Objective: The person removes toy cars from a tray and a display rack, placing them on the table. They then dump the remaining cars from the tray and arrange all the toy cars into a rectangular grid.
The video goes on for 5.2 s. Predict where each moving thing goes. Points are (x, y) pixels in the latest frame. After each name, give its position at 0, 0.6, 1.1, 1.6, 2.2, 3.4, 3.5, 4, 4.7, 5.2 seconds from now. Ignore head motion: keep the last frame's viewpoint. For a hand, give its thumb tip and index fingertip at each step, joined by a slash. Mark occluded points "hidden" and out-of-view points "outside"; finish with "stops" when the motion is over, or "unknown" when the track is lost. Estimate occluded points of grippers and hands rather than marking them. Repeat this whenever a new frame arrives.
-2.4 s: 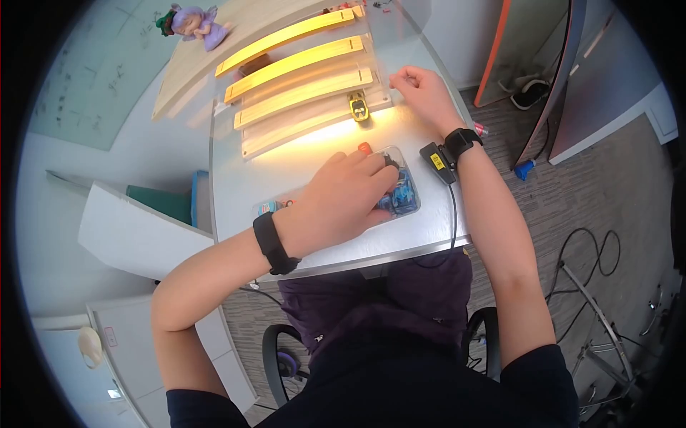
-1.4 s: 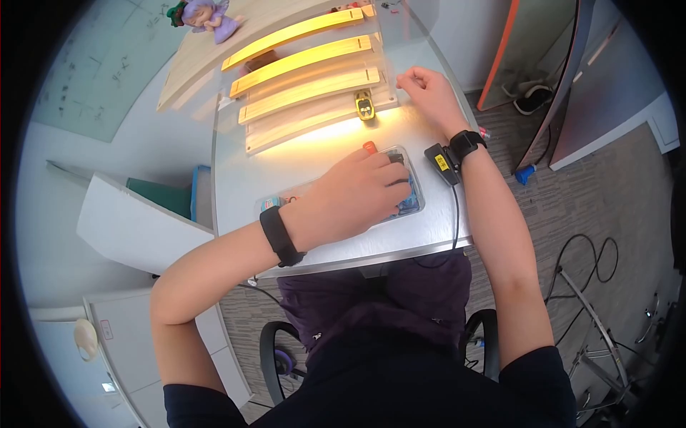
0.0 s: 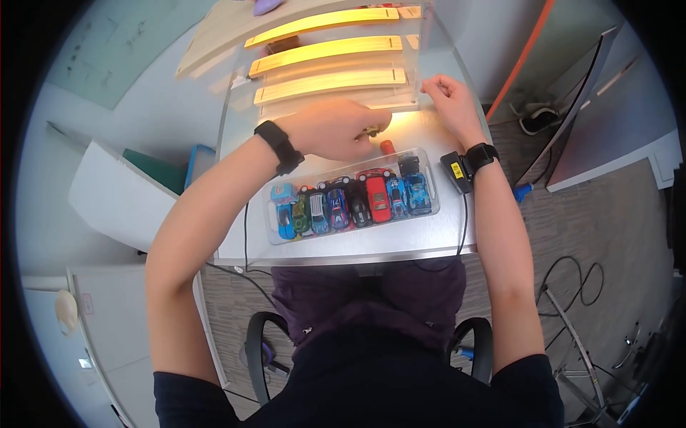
clear plastic tray: (353, 197) (353, 197) (353, 197) (353, 197) (353, 197) (353, 197) (353, 197) (353, 197) (344, 195) (332, 199)
yellow toy car: (371, 131) hidden hidden hidden hidden (298, 156) (294, 175) (318, 187) (312, 185) (298, 185)
small red toy car: (387, 148) (384, 147) hidden hidden (389, 169) (389, 169) (389, 169) (389, 169) (371, 176) (355, 179)
bunch of assorted toy cars: (353, 201) (353, 201) (353, 201) (353, 201) (353, 201) (353, 201) (353, 201) (353, 201) (342, 201) (327, 203)
left hand: (362, 143)/(368, 131) (382, 154)/(383, 145) (369, 192)/(364, 176) (377, 181)/(379, 170) (355, 179)/(359, 167) (285, 171)/(302, 151) (283, 189)/(302, 163) (305, 207)/(311, 180) (292, 241)/(260, 171) (272, 234)/(246, 179)
right hand: (423, 83)/(423, 93) (423, 83)/(423, 93) (422, 83)/(421, 93) (423, 83)/(422, 93) (422, 83)/(422, 93) (425, 82)/(425, 93) (424, 82)/(425, 93) (423, 83)/(424, 96) (418, 187)/(416, 145) (384, 220)/(391, 148)

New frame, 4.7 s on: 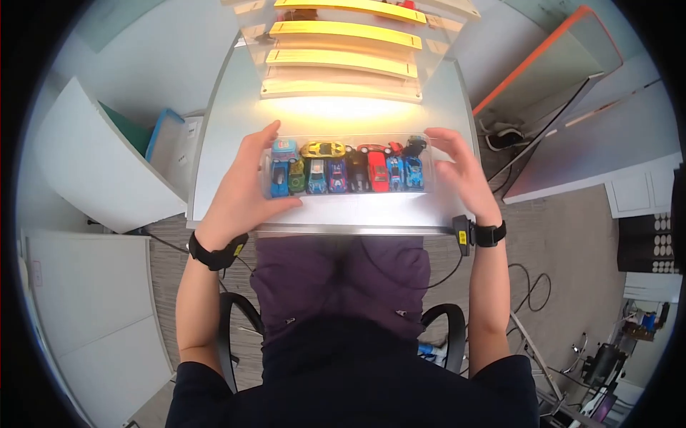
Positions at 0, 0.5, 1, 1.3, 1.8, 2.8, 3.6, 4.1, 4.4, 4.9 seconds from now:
clear plastic tray: (347, 167) (336, 168) (339, 161) (343, 148) (345, 124) (270, 155) (216, 92) (225, 105) stops
yellow toy car: (324, 150) (306, 148) hidden hidden hidden hidden hidden hidden hidden hidden
small red toy car: (396, 148) (376, 148) hidden hidden hidden (392, 167) stops
bunch of assorted toy cars: (347, 171) (333, 171) (338, 163) (339, 138) (341, 119) stops
gray patterned toy car: hidden hidden hidden hidden hidden (409, 161) (421, 166) (425, 171) (390, 185) (375, 191)
left hand: (292, 204)/(277, 124) (269, 196)/(251, 132) (272, 193)/(262, 132) (278, 174)/(270, 132) (283, 123)/(266, 107) (212, 202)/(185, 146) (218, 155)/(215, 119) (279, 193)/(282, 166) (343, 187)/(347, 170) (332, 198)/(341, 181)
right hand: (431, 166)/(429, 131) (395, 192)/(409, 128) (412, 142)/(402, 145) (424, 128)/(404, 131) (409, 109)/(404, 118) (431, 111)/(409, 108) (417, 171)/(424, 148) (422, 177)/(419, 156) (390, 193)/(381, 172) (377, 205)/(370, 186)

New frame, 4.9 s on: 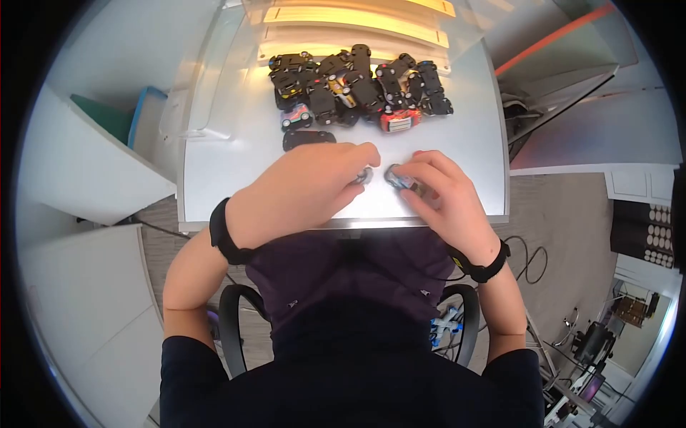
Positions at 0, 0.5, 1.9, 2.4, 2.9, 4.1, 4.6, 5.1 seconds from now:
silver toy car: (360, 174) (346, 186) (328, 193) (347, 187) (312, 201) (313, 190) (248, 200) (346, 193)
gray patterned toy car: (404, 180) (405, 192) (384, 193) (382, 191) (428, 191) (397, 196) (455, 192) (394, 194)
left hand: (356, 190)/(368, 170) (330, 201)/(361, 186) (318, 211)/(326, 189) (337, 204)/(349, 186) (298, 214)/(308, 189) (301, 207)/(309, 185) (245, 215)/(252, 192) (336, 210)/(348, 190)
right hand: (407, 196)/(400, 174) (430, 209)/(403, 192) (399, 209)/(391, 191) (396, 203)/(388, 188) (438, 203)/(437, 190) (410, 208)/(414, 201) (461, 201)/(460, 189) (412, 205)/(408, 193)

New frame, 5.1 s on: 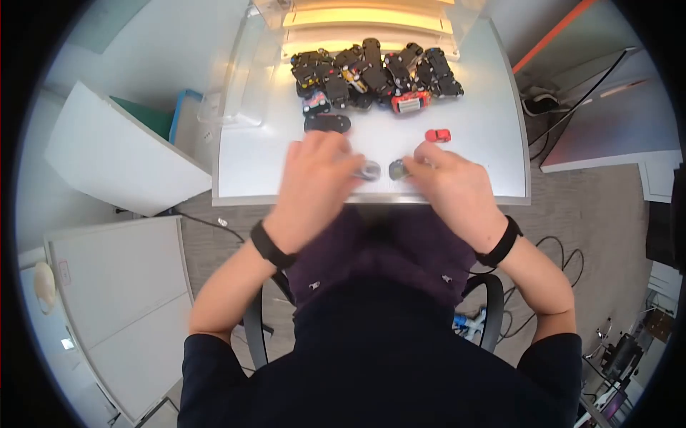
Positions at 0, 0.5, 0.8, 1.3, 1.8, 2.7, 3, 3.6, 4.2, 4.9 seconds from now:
silver toy car: (362, 170) (285, 175) (285, 181) (331, 169) (333, 173) (290, 181) (397, 206) hidden hidden hidden
gray patterned toy car: (405, 169) (465, 171) (482, 174) (402, 173) (426, 173) (470, 170) (445, 167) (435, 173) (432, 167) (416, 166)
orange toy car: (327, 124) (327, 124) (327, 124) (327, 124) (327, 124) (327, 124) (327, 124) (327, 124) (329, 122) (335, 151)
left hand: (351, 184)/(360, 164) (276, 189)/(280, 168) (279, 195)/(280, 173) (325, 184)/(326, 164) (326, 186)/(330, 164) (262, 194)/(256, 160) (366, 222)/(381, 180) (373, 183)/(381, 171) (334, 137)/(335, 118) (332, 158)/(334, 144)
right hand: (422, 179)/(418, 167) (467, 179)/(467, 168) (488, 184)/(488, 176) (411, 186)/(409, 174) (433, 183)/(434, 171) (471, 182)/(477, 153) (444, 184)/(443, 158) (433, 185)/(432, 159) (428, 177)/(429, 152) (415, 176)/(415, 158)

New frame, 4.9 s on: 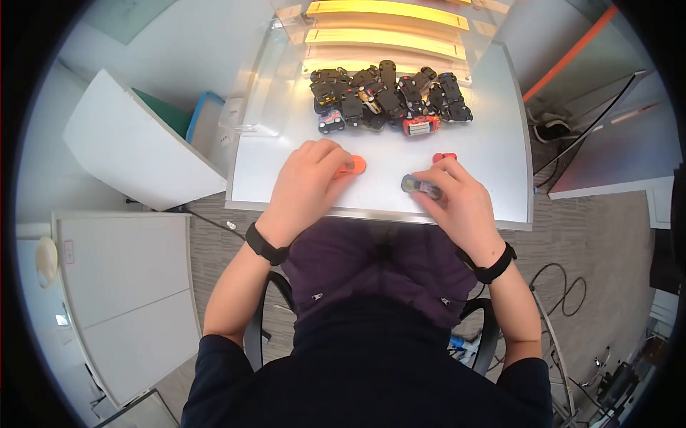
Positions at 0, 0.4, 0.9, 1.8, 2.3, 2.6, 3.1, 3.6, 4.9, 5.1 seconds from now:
gray patterned toy car: (421, 187) (433, 186) (393, 171) (460, 184) (455, 184) (450, 185) (451, 184) (484, 195) (393, 196) (395, 191)
orange toy car: (346, 167) (345, 169) (361, 169) (288, 182) (287, 181) (308, 175) (308, 174) (267, 185) (383, 183) (383, 189)
left hand: (343, 174)/(346, 160) (340, 180)/(346, 167) (350, 182)/(361, 169) (287, 192)/(289, 184) (282, 193)/(285, 182) (302, 186)/(308, 174) (301, 183)/(312, 174) (262, 196)/(266, 185) (383, 188)/(376, 163) (382, 191)/(375, 171)
right hand: (420, 197)/(421, 179) (434, 198)/(434, 182) (401, 182)/(398, 167) (460, 195)/(459, 178) (455, 194)/(453, 178) (451, 195)/(451, 179) (452, 192)/(450, 179) (484, 202)/(485, 185) (394, 197)/(394, 169) (393, 193)/(395, 166)

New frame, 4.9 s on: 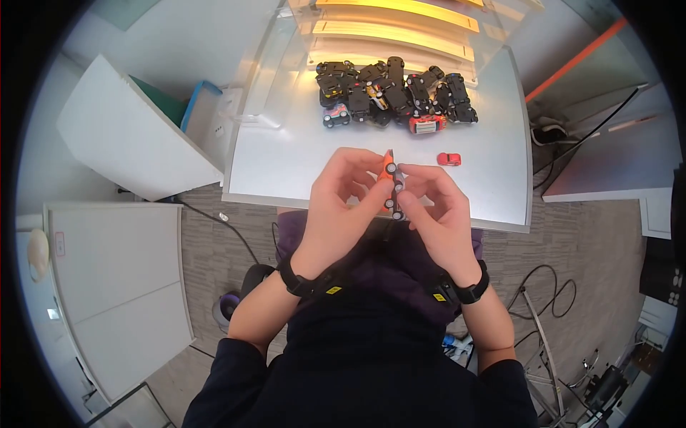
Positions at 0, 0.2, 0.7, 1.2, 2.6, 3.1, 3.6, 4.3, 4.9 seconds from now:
gray patterned toy car: (399, 196) (401, 190) (419, 181) (424, 77) (429, 75) (426, 76) (430, 77) (436, 71) (437, 70)
orange toy car: (388, 182) (388, 188) (365, 152) (368, 153) (368, 153) (368, 153) (368, 153) hidden hidden
left hand: (389, 187)/(383, 162) (388, 190)/(382, 169) (363, 164)/(361, 147) (416, 97)/(427, 51) (408, 79)/(407, 61) (404, 67)/(402, 56) (407, 71)/(405, 61) (423, 105)/(435, 74) (429, 101)/(433, 78)
right hand: (400, 197)/(400, 168) (399, 192)/(402, 165) (433, 172)/(415, 154) (443, 66)/(421, 48) (441, 55)/(411, 62) (443, 57)/(404, 55) (444, 57)/(407, 57) (455, 53)/(427, 48) (457, 56)/(435, 47)

